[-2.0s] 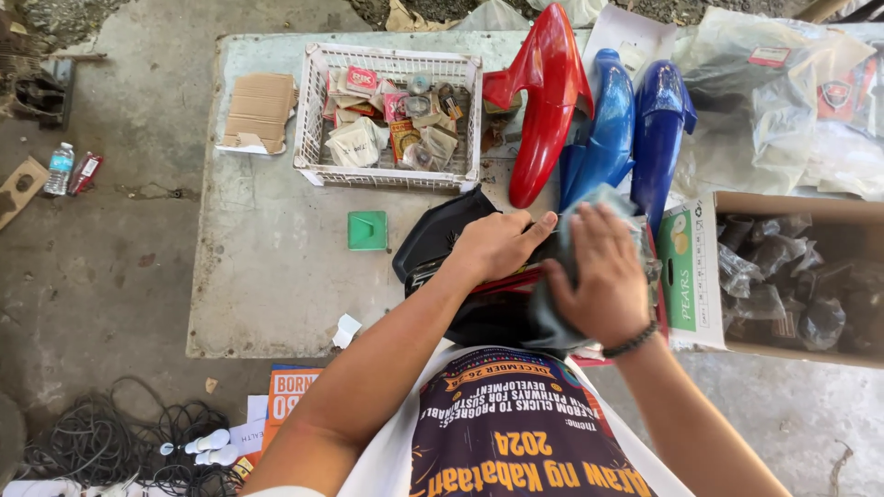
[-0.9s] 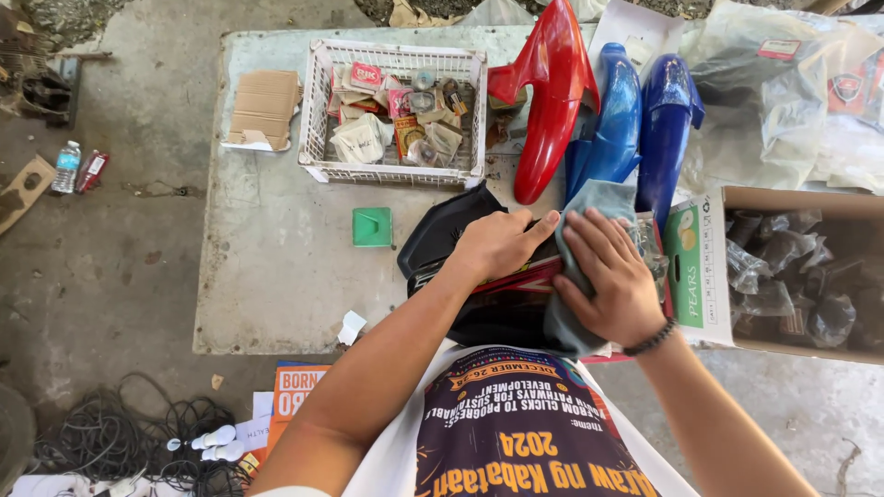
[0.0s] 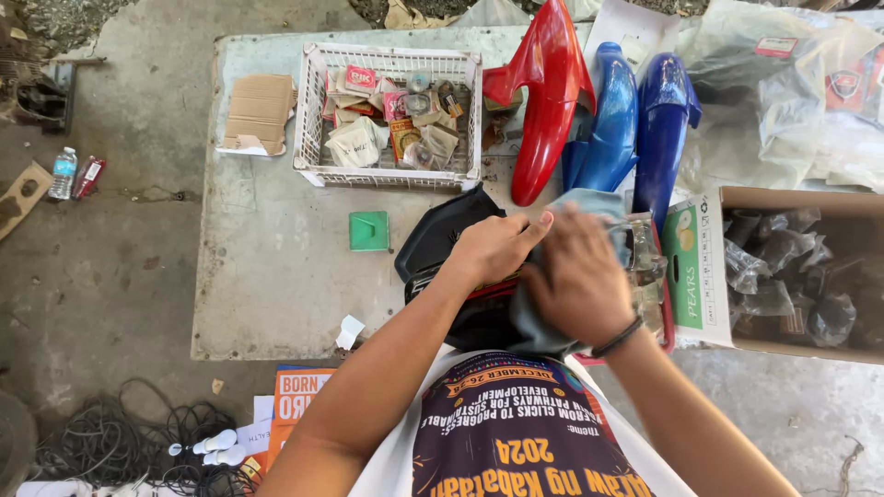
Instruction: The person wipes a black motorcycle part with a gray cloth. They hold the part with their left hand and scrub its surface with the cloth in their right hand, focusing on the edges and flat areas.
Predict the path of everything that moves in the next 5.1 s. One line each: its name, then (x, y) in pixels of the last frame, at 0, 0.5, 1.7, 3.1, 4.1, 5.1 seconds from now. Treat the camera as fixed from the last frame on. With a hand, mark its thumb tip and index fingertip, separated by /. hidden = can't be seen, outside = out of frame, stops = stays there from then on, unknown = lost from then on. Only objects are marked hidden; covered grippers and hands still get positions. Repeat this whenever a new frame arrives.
gray cloth: (570, 269) (562, 272) (567, 275) (592, 265) (589, 268) (573, 263)
right hand: (527, 270)/(544, 219) (510, 306)/(519, 252) (512, 302)/(521, 250) (548, 256)/(572, 205) (546, 290)/(562, 232) (536, 270)/(532, 212)

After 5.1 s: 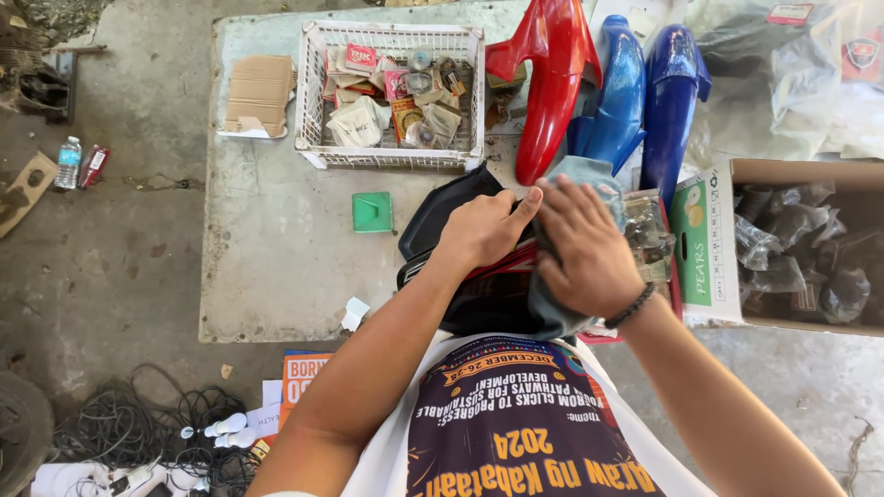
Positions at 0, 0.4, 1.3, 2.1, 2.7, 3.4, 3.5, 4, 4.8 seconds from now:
gray cloth: (575, 246) (577, 242) (566, 250) (572, 257) (596, 245) (582, 253) (586, 248) (573, 253) (577, 251)
left hand: (535, 187)/(511, 213) (532, 183)/(511, 204) (543, 189)/(518, 213) (548, 192)/(527, 217) (551, 191)/(528, 217) (541, 178)/(532, 214) (543, 177)/(535, 212) (531, 160)/(533, 198) (526, 162)/(536, 205)
right hand: (537, 253)/(532, 194) (530, 272)/(540, 203) (503, 296)/(507, 239) (510, 303)/(514, 250) (545, 259)/(563, 210) (535, 274)/(536, 228) (543, 245)/(563, 198) (508, 280)/(531, 220) (519, 272)/(542, 212)

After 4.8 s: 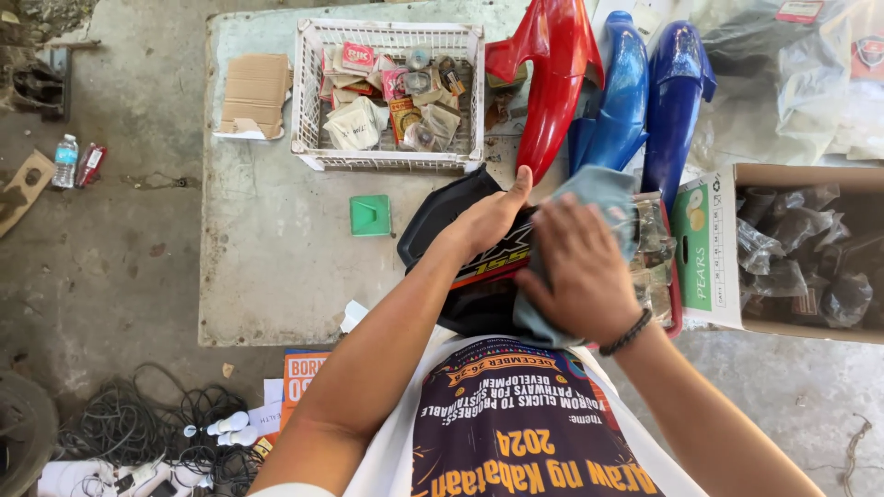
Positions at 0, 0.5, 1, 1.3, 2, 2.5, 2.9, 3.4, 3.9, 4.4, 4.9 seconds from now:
gray cloth: (575, 254) (564, 257) (573, 263) (583, 257) (579, 256) (579, 263) (562, 267) (569, 263) (589, 260) (591, 257) (572, 259)
left hand: (522, 164)/(532, 205) (526, 172)/(527, 201) (545, 182)/(530, 215) (544, 193)/(529, 220) (543, 203)/(530, 218) (541, 194)/(536, 216) (539, 178)/(533, 208) (540, 185)/(542, 211) (547, 201)/(546, 224) (514, 183)/(521, 226) (520, 180)/(524, 215)
right hand: (516, 275)/(539, 215) (499, 293)/(512, 235) (522, 306)/(519, 257) (525, 282)/(547, 218) (524, 254)/(549, 202) (521, 287)/(541, 230) (500, 305)/(502, 263) (511, 263)/(528, 230) (539, 239)/(567, 205) (535, 266)/(552, 213) (506, 279)/(530, 215)

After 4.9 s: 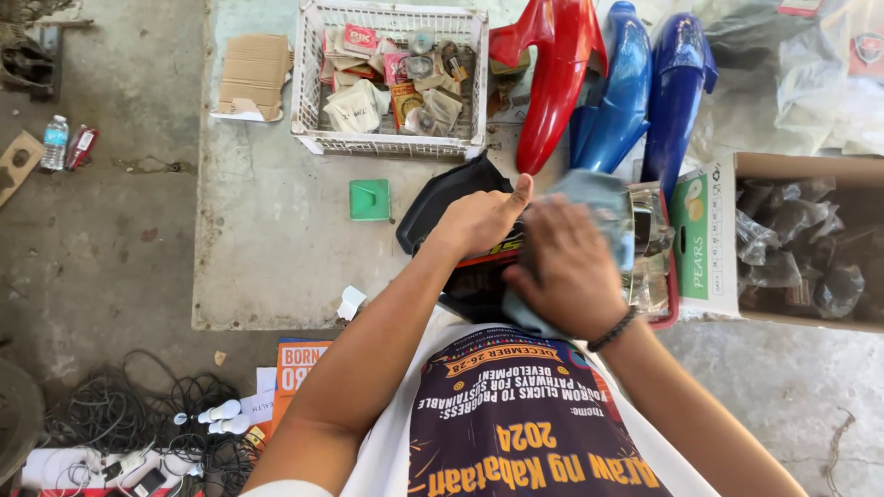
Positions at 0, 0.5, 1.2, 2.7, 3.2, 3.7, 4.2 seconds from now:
right hand: (503, 270)/(528, 207) (489, 299)/(495, 244) (494, 296)/(500, 236) (522, 266)/(540, 210) (512, 284)/(509, 235) (491, 301)/(502, 232) (527, 246)/(536, 208)

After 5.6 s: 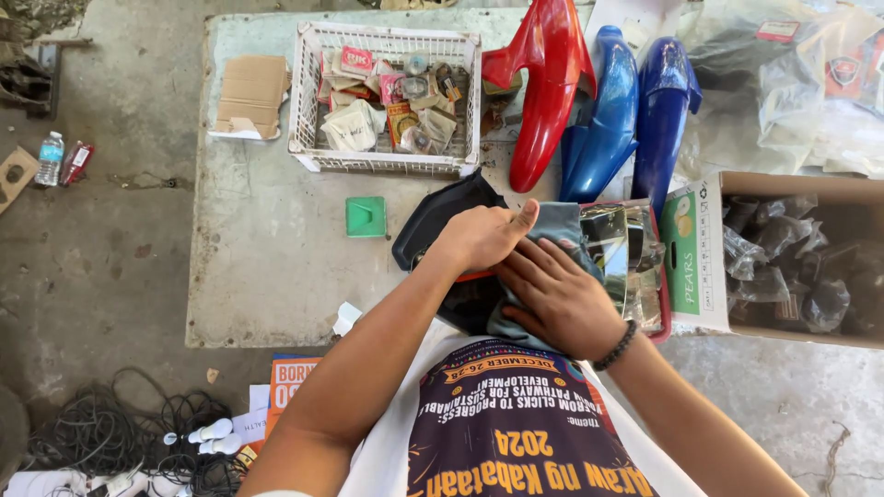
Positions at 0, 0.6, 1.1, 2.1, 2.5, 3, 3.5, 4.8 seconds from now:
gray cloth: (544, 273) (565, 265) (545, 279) (531, 275) (527, 281) (559, 266) (535, 275) (544, 266)
right hand: (497, 305)/(494, 264) (524, 266)/(538, 224) (509, 305)/(498, 275) (506, 296)/(493, 267) (508, 306)/(490, 281) (549, 270)/(542, 235) (512, 281)/(509, 249) (526, 266)/(540, 221)

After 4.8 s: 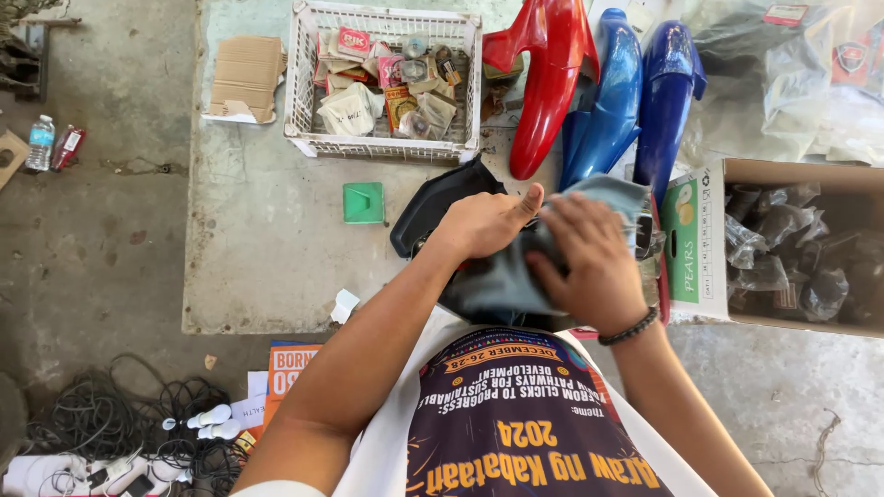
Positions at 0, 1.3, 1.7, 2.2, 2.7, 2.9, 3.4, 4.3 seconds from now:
gray cloth: (548, 255) (523, 264) (528, 253) (518, 263) (530, 252) (535, 247) (524, 251) (517, 249)
right hand: (530, 256)/(544, 209) (505, 287)/(500, 259) (507, 268)/(503, 236) (495, 287)/(492, 260) (511, 268)/(507, 237) (512, 263)/(512, 221) (504, 266)/(505, 225) (494, 274)/(494, 239)

